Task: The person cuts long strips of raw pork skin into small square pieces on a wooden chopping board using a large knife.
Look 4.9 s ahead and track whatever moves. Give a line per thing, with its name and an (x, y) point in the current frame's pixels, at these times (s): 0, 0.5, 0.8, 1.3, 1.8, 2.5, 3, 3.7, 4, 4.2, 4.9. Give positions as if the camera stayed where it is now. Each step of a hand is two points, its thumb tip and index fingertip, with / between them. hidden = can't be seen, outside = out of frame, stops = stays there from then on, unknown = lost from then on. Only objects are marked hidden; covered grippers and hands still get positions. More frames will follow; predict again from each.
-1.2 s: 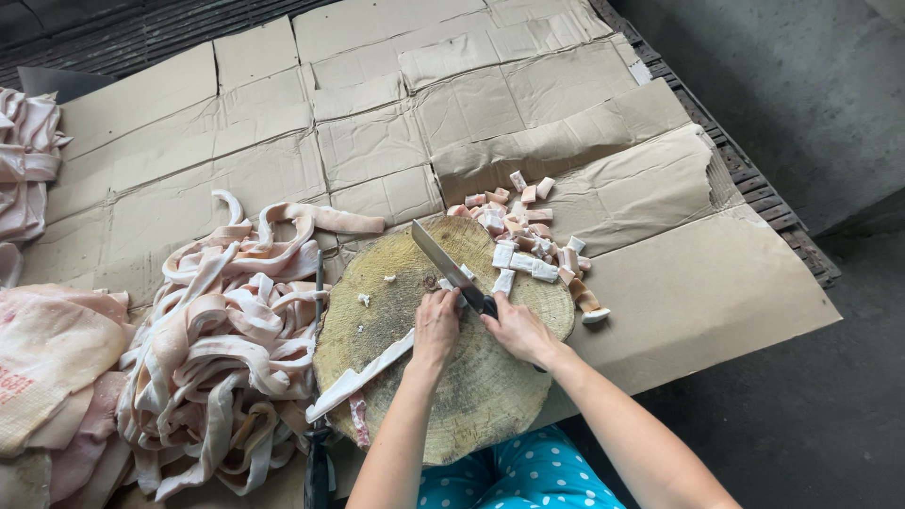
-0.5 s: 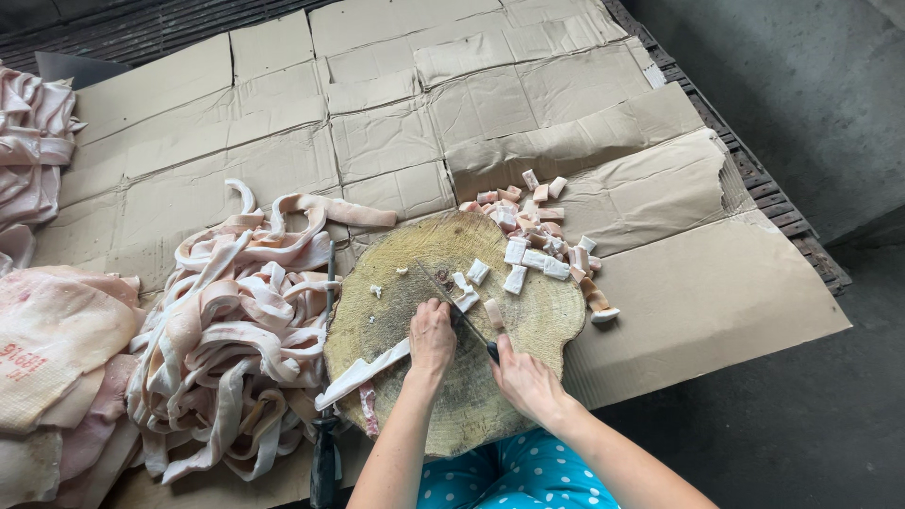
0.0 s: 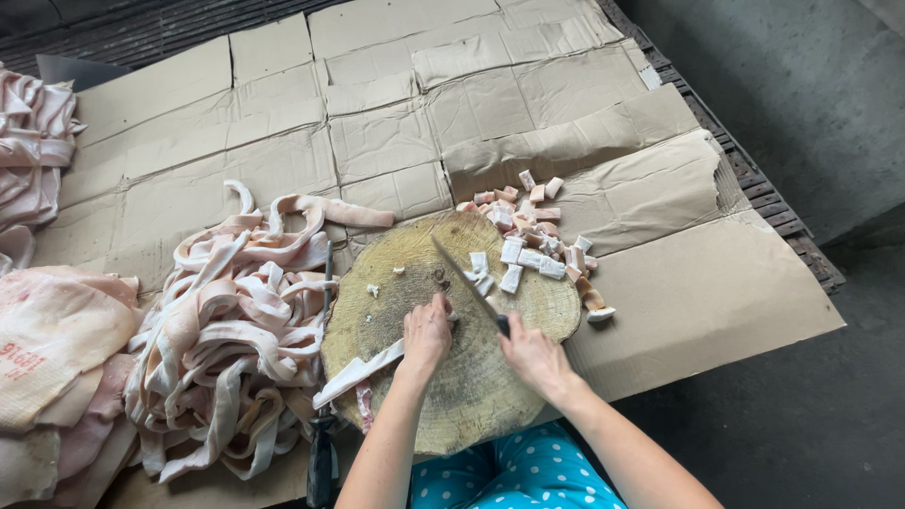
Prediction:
large knife with black handle: (474, 290) (500, 277) (478, 306) (468, 284) (452, 325) (433, 297) (491, 277) (477, 328) (461, 305) (451, 288) (458, 339)
long white strip of pork skin: (382, 359) (402, 340) (402, 343) (401, 343) (386, 357) (384, 349) (425, 336) (409, 343) (412, 341) (403, 337) (395, 339)
left hand: (450, 317)/(445, 311) (462, 293)/(457, 273) (456, 302)/(458, 294) (459, 307)/(463, 287) (434, 323)/(434, 317) (436, 322)/(431, 312) (466, 297)/(466, 287) (444, 315)/(449, 307) (444, 320)/(455, 307) (451, 323)/(449, 294) (432, 326)/(435, 325)
right hand: (502, 335)/(513, 324) (519, 327)/(532, 317) (508, 354)/(523, 331) (497, 329)/(511, 299) (487, 375)/(498, 352) (460, 336)/(469, 318) (512, 322)/(527, 312) (508, 379)/(520, 350) (490, 351)/(502, 326) (479, 332)/(492, 313) (490, 385)/(500, 355)

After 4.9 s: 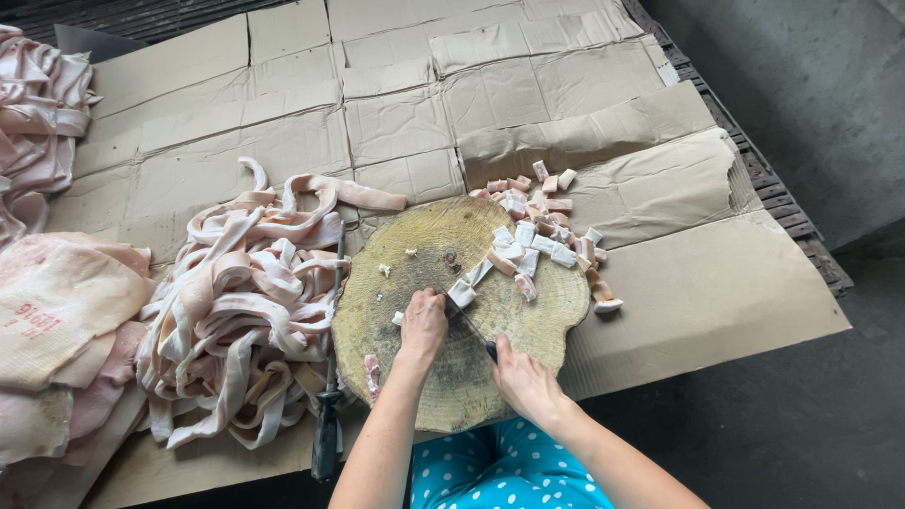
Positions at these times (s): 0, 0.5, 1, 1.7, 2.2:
large knife with black handle: (465, 320) (454, 282) (486, 278) (487, 315) (455, 278)
long white strip of pork skin: (403, 317) (441, 308) (462, 283) (461, 287) hidden
left hand: (440, 306)/(443, 306) (443, 326)/(433, 288) (456, 301)/(458, 290) (453, 298)/(451, 299) (451, 298)/(452, 292)
right hand: (495, 366)/(507, 338) (482, 321)/(494, 310) (513, 333)/(528, 317) (518, 365)/(529, 336) (488, 322)/(500, 305)

